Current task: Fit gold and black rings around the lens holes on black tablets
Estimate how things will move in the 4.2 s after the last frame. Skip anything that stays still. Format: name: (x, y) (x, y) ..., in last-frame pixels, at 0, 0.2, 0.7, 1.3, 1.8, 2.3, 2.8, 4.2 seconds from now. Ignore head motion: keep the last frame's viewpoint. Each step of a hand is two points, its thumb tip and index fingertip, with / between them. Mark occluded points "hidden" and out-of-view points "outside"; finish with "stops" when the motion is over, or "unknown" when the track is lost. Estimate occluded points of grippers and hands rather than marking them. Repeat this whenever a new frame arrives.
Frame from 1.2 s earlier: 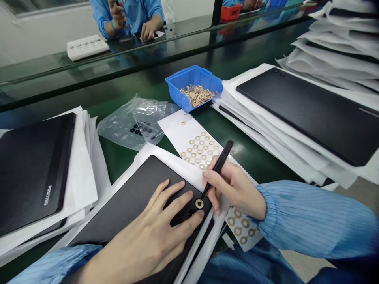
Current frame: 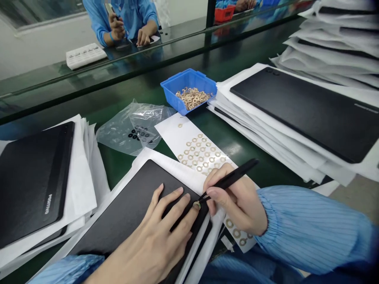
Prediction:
black tweezers: (229, 180) (231, 180) (231, 179) (233, 186) (199, 63) (138, 131) (135, 131) (144, 128)
gold ring: (197, 206) (198, 205) (198, 204) (202, 220) hidden hidden hidden hidden
clear plastic bag of black rings: (131, 129) (131, 129) (131, 129) (131, 129) (131, 129) (131, 129) (128, 125) (123, 127)
left hand: (184, 227)/(202, 207) (184, 227)/(203, 205) (185, 227)/(203, 208) (183, 224)/(190, 210) (181, 228)/(189, 217) (142, 168)/(143, 176) (141, 138)/(145, 139) (142, 141)/(144, 141)
right hand: (209, 189)/(211, 191) (211, 186)/(212, 190) (211, 189)/(212, 193) (218, 191)/(218, 199) (192, 66)/(192, 67) (134, 142)/(151, 142) (134, 139)/(142, 141) (141, 140)/(149, 141)

